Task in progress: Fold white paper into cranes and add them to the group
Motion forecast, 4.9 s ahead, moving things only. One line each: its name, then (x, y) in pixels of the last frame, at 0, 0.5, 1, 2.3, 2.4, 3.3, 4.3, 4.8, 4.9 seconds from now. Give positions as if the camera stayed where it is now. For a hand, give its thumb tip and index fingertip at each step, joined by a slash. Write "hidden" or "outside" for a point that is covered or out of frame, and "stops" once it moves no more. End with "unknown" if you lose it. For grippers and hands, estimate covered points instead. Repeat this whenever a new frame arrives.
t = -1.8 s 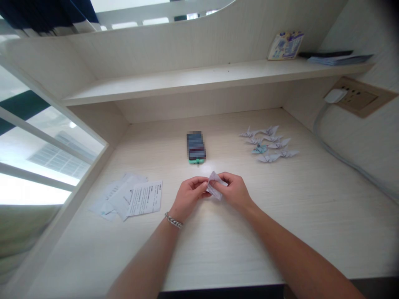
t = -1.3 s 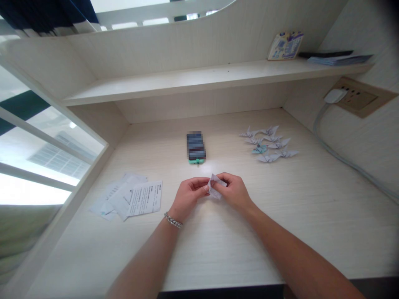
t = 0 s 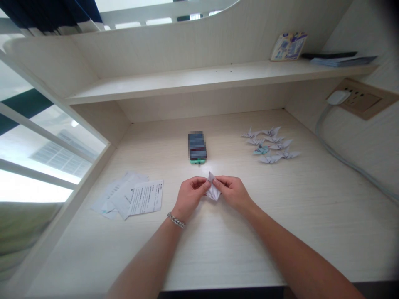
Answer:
partly folded white paper: (213, 188) (212, 188) (213, 200) (214, 201) (215, 201) (211, 187) (212, 184) (211, 187) (211, 187)
left hand: (211, 185)/(211, 182) (210, 184)/(211, 183) (214, 193)/(213, 196) (214, 194)/(215, 196) (214, 194)/(215, 196) (212, 186)/(209, 182) (217, 192)/(213, 182) (216, 190)/(214, 183) (214, 187)/(212, 182)
right hand: (214, 182)/(207, 182) (213, 182)/(206, 184) (215, 187)/(210, 178) (215, 184)/(214, 178) (216, 182)/(215, 178) (212, 184)/(210, 183) (212, 187)/(213, 181) stops

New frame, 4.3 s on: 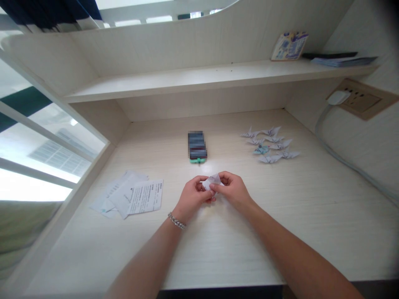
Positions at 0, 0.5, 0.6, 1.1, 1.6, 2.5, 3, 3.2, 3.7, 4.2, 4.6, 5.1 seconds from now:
partly folded white paper: (212, 184) (211, 186) (211, 187) (212, 193) (211, 192) (212, 182) (211, 183) (211, 185) (212, 188) (215, 184) (213, 181) (216, 187)
left hand: (217, 192)/(213, 182) (216, 189)/(214, 183) (214, 187)/(212, 181) (209, 187)/(209, 185) (206, 186)/(209, 184) (215, 189)/(213, 186) (214, 185)/(213, 188) (211, 183)/(211, 185) (217, 189)/(213, 187) (218, 201)/(215, 192) (216, 190)/(214, 196) (217, 196)/(213, 201)
right hand: (211, 186)/(212, 181) (212, 183)/(213, 180) (213, 184)/(213, 180) (213, 187)/(211, 184) (214, 188)/(212, 183) (215, 181)/(223, 181) (216, 179)/(220, 178) (214, 180)/(218, 176) (215, 180)/(216, 175) (219, 175)/(221, 172) (216, 179)/(217, 171) (216, 180)/(215, 177)

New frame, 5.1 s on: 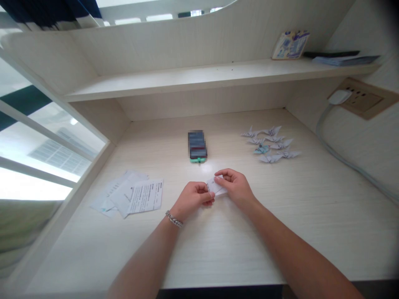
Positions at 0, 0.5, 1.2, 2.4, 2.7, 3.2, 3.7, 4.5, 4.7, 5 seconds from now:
partly folded white paper: (216, 186) (212, 184) (211, 181) (209, 181) (210, 181) (210, 178) stops
left hand: (217, 195)/(213, 200) (207, 180)/(208, 183) (206, 180)/(207, 180) (209, 182)/(207, 175) (206, 181)/(206, 176) (206, 182)/(207, 173) (204, 180)/(206, 172) (204, 180)/(203, 176) stops

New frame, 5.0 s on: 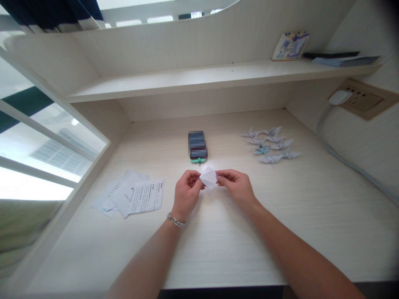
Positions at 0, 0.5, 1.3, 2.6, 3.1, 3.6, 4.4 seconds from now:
partly folded white paper: (208, 177) (208, 184) (208, 187) (208, 190) (211, 198) (201, 178) (212, 176)
left hand: (204, 179)/(202, 177) (210, 186)/(204, 170) (212, 186)/(212, 183) (215, 190)/(214, 190) (215, 193)/(219, 191) (201, 181)/(201, 184) (211, 180)/(211, 170)
right hand: (218, 177)/(216, 174) (218, 179)/(214, 175) (215, 183)/(212, 182) (213, 187)/(207, 182) (212, 190)/(209, 188) (207, 190)/(208, 179) (213, 174)/(210, 168)

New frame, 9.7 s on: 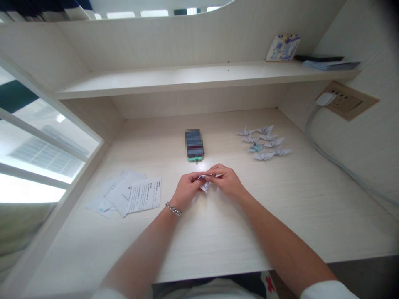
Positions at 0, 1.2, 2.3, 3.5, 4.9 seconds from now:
partly folded white paper: (204, 183) (202, 177) (196, 176) stops
left hand: (207, 179)/(210, 175) (204, 175)/(202, 169) (200, 173)/(197, 167) (198, 174)/(197, 167) (196, 172)/(193, 166)
right hand: (207, 177)/(203, 173) (206, 174)/(207, 175) (201, 178)/(202, 183) stops

